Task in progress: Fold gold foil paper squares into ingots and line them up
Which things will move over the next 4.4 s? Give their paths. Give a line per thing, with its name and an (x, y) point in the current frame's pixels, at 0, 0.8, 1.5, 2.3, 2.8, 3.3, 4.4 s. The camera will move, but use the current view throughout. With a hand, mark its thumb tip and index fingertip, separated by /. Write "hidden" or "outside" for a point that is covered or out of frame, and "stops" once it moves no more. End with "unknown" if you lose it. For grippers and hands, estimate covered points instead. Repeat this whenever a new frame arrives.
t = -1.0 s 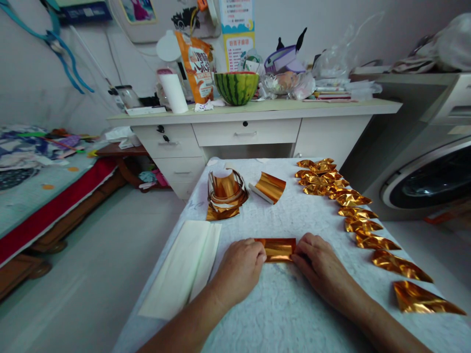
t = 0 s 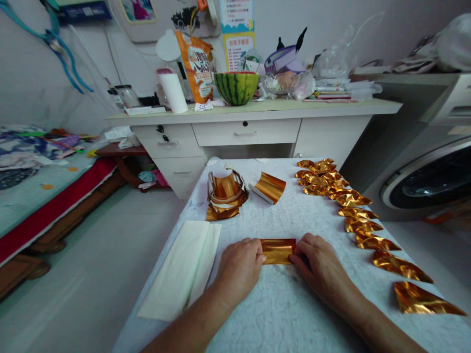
left hand: (261, 256)/(259, 260) (259, 257)/(262, 261) (255, 258)/(258, 261) (255, 259)/(258, 261) (251, 258)/(258, 261) (265, 259)/(258, 254) (270, 258)/(275, 258)
right hand: (293, 254)/(295, 261) (284, 268)/(277, 268) (276, 297)/(268, 264) (314, 283)/(301, 267) (284, 265)/(278, 264) (282, 261)/(277, 266) (286, 258)/(278, 257)

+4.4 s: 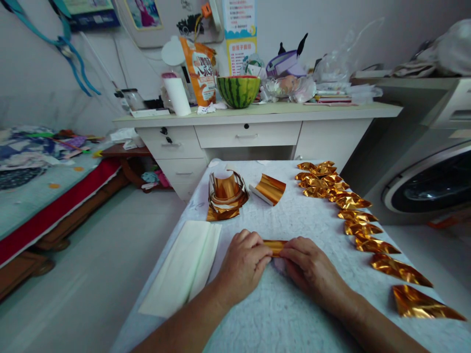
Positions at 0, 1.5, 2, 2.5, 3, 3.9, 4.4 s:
gold foil paper square with white back: (274, 248) (278, 252) (277, 261) (284, 245) (273, 243) (275, 244) (277, 248)
left hand: (269, 258)/(274, 258) (267, 255)/(269, 255) (268, 246)/(271, 245) (274, 259)/(280, 249) (283, 263)/(283, 244) (261, 237)/(260, 236) (263, 242)/(261, 245)
right hand: (285, 259)/(277, 258) (297, 249)/(297, 254) (296, 247)/(297, 255) (299, 237)/(304, 246) (289, 253)/(280, 246) (299, 239)/(297, 244) (296, 246)/(299, 252)

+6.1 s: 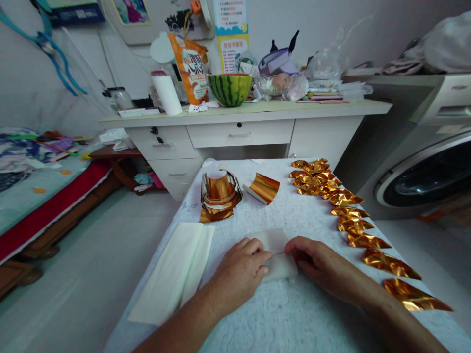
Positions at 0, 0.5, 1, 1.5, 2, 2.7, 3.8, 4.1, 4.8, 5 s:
left hand: (266, 269)/(276, 262) (266, 273)/(275, 261) (264, 273)/(275, 261) (280, 292)/(277, 259) (266, 259)/(271, 264) (262, 254)/(270, 257) (262, 258)/(277, 254) (263, 257)/(276, 256) (261, 255)/(274, 247) (256, 251)/(264, 233)
right hand: (302, 261)/(287, 261) (307, 278)/(283, 272) (289, 270)/(292, 281) (289, 259)/(286, 267) (286, 252)/(288, 256) (284, 252)/(287, 246) (284, 252)/(281, 243) (284, 253)/(282, 245) (284, 252)/(279, 251) (284, 252)/(279, 251)

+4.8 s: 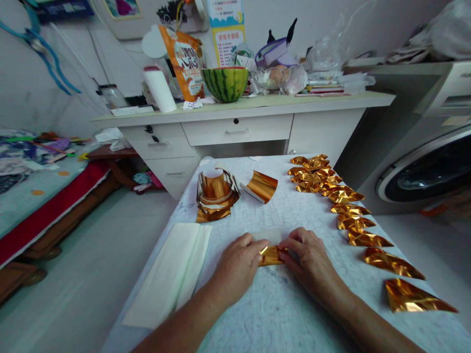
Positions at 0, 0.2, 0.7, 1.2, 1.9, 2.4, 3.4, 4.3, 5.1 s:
left hand: (258, 255)/(272, 247) (254, 252)/(262, 232) (251, 251)/(254, 238) (248, 252)/(255, 245) (252, 257)/(257, 262) (252, 261)/(255, 260) (242, 263)/(254, 260) (261, 264)/(262, 264) (247, 249)/(243, 257)
right hand: (282, 252)/(278, 250) (282, 252)/(277, 250) (282, 251)/(277, 250) (282, 251)/(279, 250) (275, 253)/(279, 252) (262, 260)/(278, 250) (292, 255)/(280, 253) (280, 258)/(276, 262) (292, 248)/(286, 251)

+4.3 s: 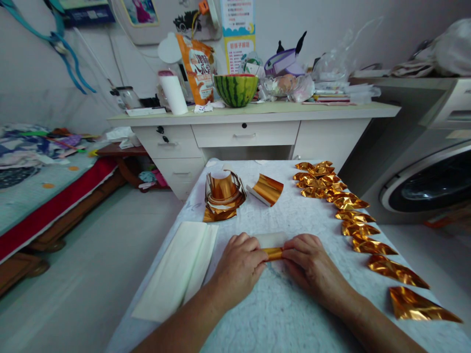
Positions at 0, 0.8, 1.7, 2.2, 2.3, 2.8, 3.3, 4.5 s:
gold foil paper square with white back: (272, 248) (272, 245) (275, 255) (278, 260) (279, 262) (275, 252) (274, 253) (272, 260)
left hand: (266, 265)/(267, 265) (253, 250)/(249, 258) (254, 243)/(261, 249) (264, 261)/(270, 258) (267, 263)/(271, 265) (265, 252)/(269, 257) (265, 251)/(268, 253) (271, 272)/(275, 271)
right hand: (285, 260)/(281, 264) (297, 251)/(291, 254) (290, 259)/(290, 262) (295, 256)/(290, 266) (294, 259)/(288, 268) (297, 255)/(283, 251) (297, 258)/(283, 254) (290, 276)/(278, 280)

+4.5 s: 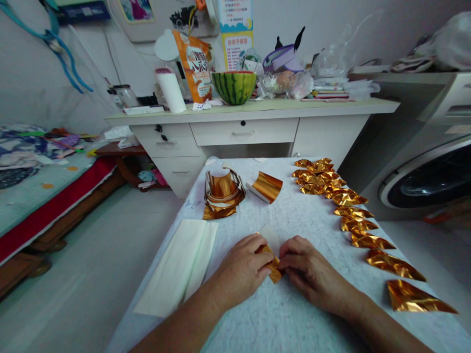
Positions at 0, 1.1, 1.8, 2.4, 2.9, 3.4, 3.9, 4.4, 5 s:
left hand: (271, 268)/(275, 267) (266, 277)/(274, 271) (269, 266)/(269, 270) (268, 262)/(267, 268) (266, 260)/(266, 267) stops
right hand: (289, 271)/(278, 276) (276, 276)/(271, 278) (283, 267)/(282, 272) (282, 259)/(282, 269) (281, 259)/(282, 268) (282, 261)/(283, 267) (282, 260)/(283, 268) (283, 259)/(279, 264) (277, 260)/(278, 260)

